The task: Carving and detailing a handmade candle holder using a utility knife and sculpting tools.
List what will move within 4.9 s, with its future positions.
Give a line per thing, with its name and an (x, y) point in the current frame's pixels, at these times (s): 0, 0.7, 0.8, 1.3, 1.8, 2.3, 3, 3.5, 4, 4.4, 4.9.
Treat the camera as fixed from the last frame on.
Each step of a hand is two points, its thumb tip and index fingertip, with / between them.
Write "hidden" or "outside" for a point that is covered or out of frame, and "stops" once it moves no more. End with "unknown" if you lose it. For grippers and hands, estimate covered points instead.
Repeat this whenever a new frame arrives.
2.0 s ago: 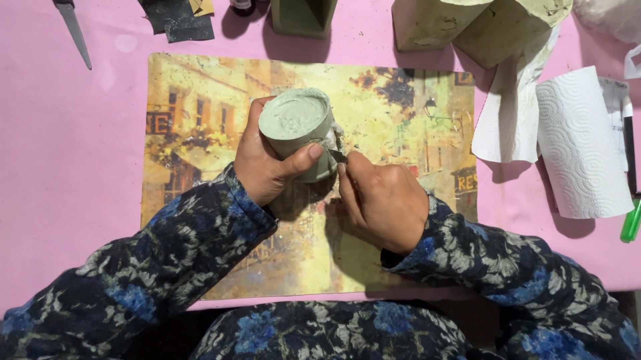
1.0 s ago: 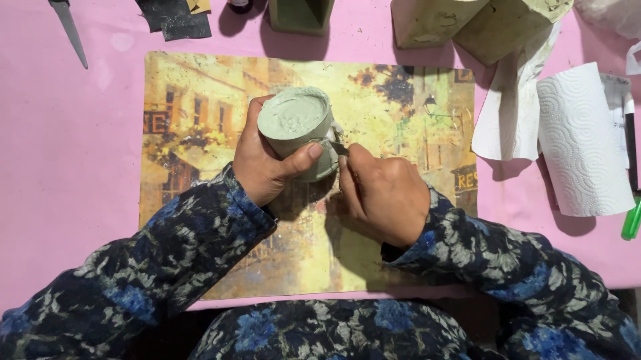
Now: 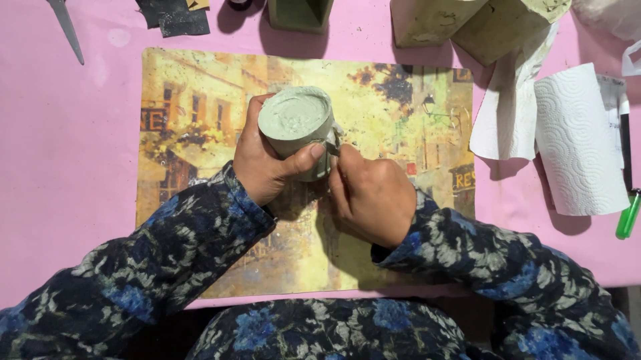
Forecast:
pale green cylindrical candle holder: (298, 131) (298, 131) (297, 132) (296, 130) (294, 130) (293, 134) (306, 154) (311, 159) (303, 151) stops
utility knife with dark blade: (334, 150) (333, 152) (332, 153) (333, 156) (333, 157) (358, 145) (361, 144) (373, 132) (352, 173) (347, 161) (346, 160)
left hand: (319, 150)/(290, 98) (319, 150)/(290, 99) (319, 149)/(290, 100) (317, 148)/(289, 99) (314, 145)/(288, 98) (281, 128)/(301, 105) (306, 157)/(316, 123) (310, 160)/(322, 126) (302, 149)/(316, 117) (310, 147)/(308, 114) (311, 155)/(306, 117)
right hand: (330, 167)/(343, 166) (329, 171)/(347, 170) (327, 171)/(345, 168) (330, 174)/(348, 173) (331, 175)/(348, 176) (361, 159)/(377, 175) (334, 177)/(364, 163) (354, 152)/(368, 151) (359, 185)/(378, 189) (350, 174)/(369, 177) (345, 173)/(361, 182)

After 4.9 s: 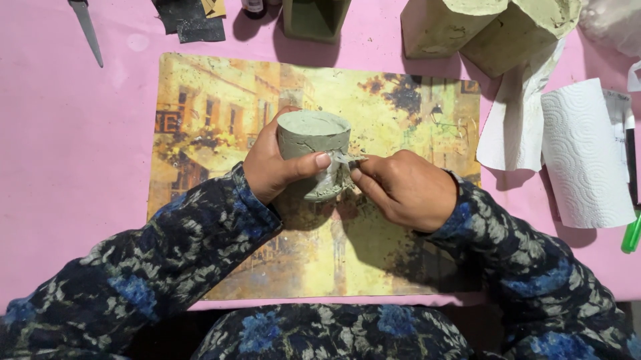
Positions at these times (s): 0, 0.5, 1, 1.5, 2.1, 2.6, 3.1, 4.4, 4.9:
left hand: (322, 157)/(317, 123) (324, 156)/(316, 121) (320, 151)/(315, 119) (322, 152)/(317, 118) (320, 154)/(315, 121) (321, 157)/(316, 122) (321, 157)/(315, 122) (333, 173)/(323, 126) (333, 174)/(323, 127)
right hand: (353, 177)/(368, 186) (353, 175)/(370, 184) (355, 175)/(372, 188) (344, 178)/(362, 190) (353, 175)/(369, 180) (355, 183)/(369, 180) (354, 184)/(372, 188) (354, 190)/(369, 191) (355, 189)/(372, 188)

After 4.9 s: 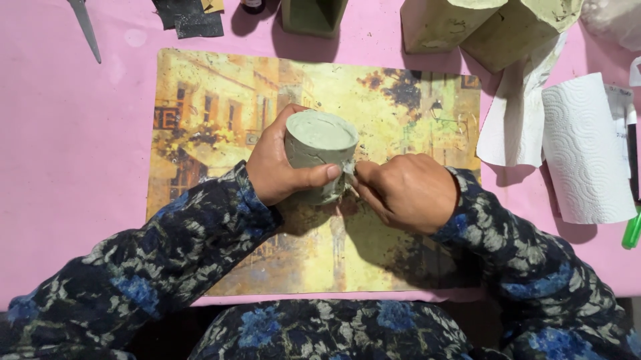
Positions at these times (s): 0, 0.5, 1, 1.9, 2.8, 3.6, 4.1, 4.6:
pale green cylindrical candle holder: (319, 155) (318, 153) (317, 153) (317, 152) (316, 152) (315, 144) stops
utility knife with dark blade: (353, 172) (355, 174) (349, 174) (351, 175) (347, 166) (369, 149) (368, 140) (368, 134)
left hand: (333, 171)/(323, 122) (331, 168)/(323, 122) (329, 166)/(320, 121) (323, 154)/(317, 120) (319, 155)/(314, 120) (324, 172)/(307, 108) (342, 185)/(304, 108) (340, 181)/(303, 105)
right hand: (356, 186)/(373, 185) (359, 189)/(368, 186) (349, 189)/(366, 197) (357, 189)/(380, 184) (337, 176)/(357, 191) (343, 165)/(368, 157) (346, 159)/(367, 158) (357, 149)/(381, 153)

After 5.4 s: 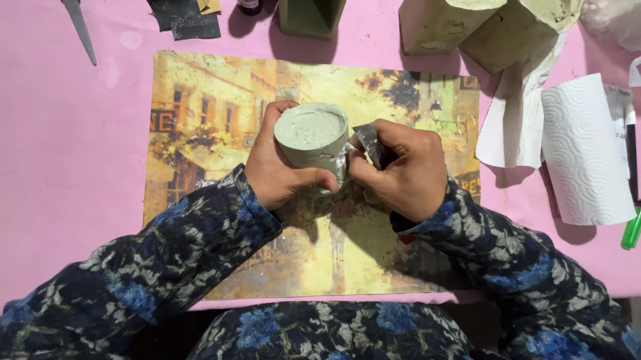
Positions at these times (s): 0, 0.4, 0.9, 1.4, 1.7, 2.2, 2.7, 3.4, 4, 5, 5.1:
pale green cylindrical candle holder: (312, 146) (315, 149) (300, 134) (315, 155) (314, 153) (307, 160) stops
utility knife with dark blade: (369, 140) (367, 142) (389, 142) (369, 152) (365, 161) (375, 145) (352, 158) stops
left hand: (336, 184)/(302, 113) (339, 175)/(316, 117) (312, 137)/(303, 96) (322, 180)/(319, 119) (327, 173)/(319, 119) (300, 141)/(321, 127) (308, 147)/(326, 130) (313, 149)/(325, 130) (307, 142)/(319, 127) (310, 146)/(322, 128) (312, 147)/(324, 128)
right hand: (358, 155)/(361, 143) (360, 160)/(382, 155) (373, 165)/(383, 154) (346, 172)/(367, 155) (360, 171)/(361, 156) (376, 147)/(391, 158) (355, 168)/(377, 170) (353, 168)/(373, 167) (354, 160)/(380, 165) (357, 160)/(378, 159) (360, 164)/(376, 161)

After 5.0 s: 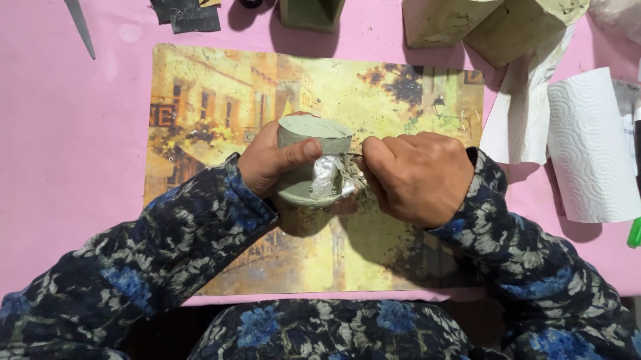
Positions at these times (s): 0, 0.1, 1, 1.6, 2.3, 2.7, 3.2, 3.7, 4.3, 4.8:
utility knife with dark blade: (356, 154) (354, 156) (354, 159) (355, 158) (354, 162) (354, 158) (352, 160) (354, 155) (354, 154) (353, 173)
right hand: (362, 160)/(383, 159) (365, 165)/(381, 161) (365, 158)/(378, 159) (365, 160)/(385, 161) (365, 172)/(380, 169) (362, 166)/(383, 167) (357, 171)/(377, 170) (357, 165)/(373, 176) (357, 162)/(372, 173) (356, 187)/(374, 186)

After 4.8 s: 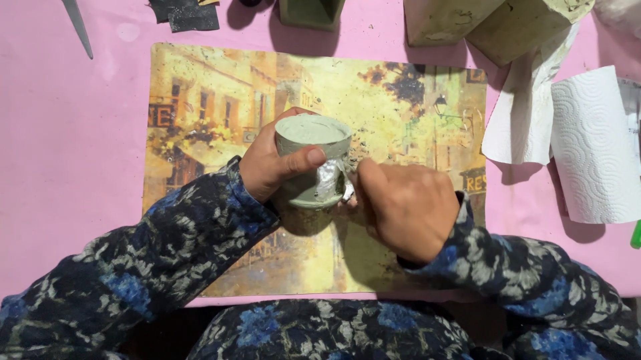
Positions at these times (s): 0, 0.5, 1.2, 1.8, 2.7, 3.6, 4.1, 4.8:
utility knife with dark blade: (354, 172) (354, 174) (349, 182) (357, 172) (346, 171) (347, 164) (353, 164) (345, 187)
left hand: (319, 153)/(323, 126) (310, 148)/(320, 121) (324, 164)/(326, 124) (282, 153)/(329, 129) (307, 159)/(333, 128) (304, 155)/(332, 126) (303, 157)/(333, 127) (308, 170)/(332, 126)
right hand: (357, 186)/(375, 185) (345, 189)/(366, 189) (343, 192)/(357, 186) (360, 185)/(375, 191) (345, 186)/(356, 179) (346, 177)/(355, 183) (353, 176)/(365, 183) (356, 203)/(363, 198)

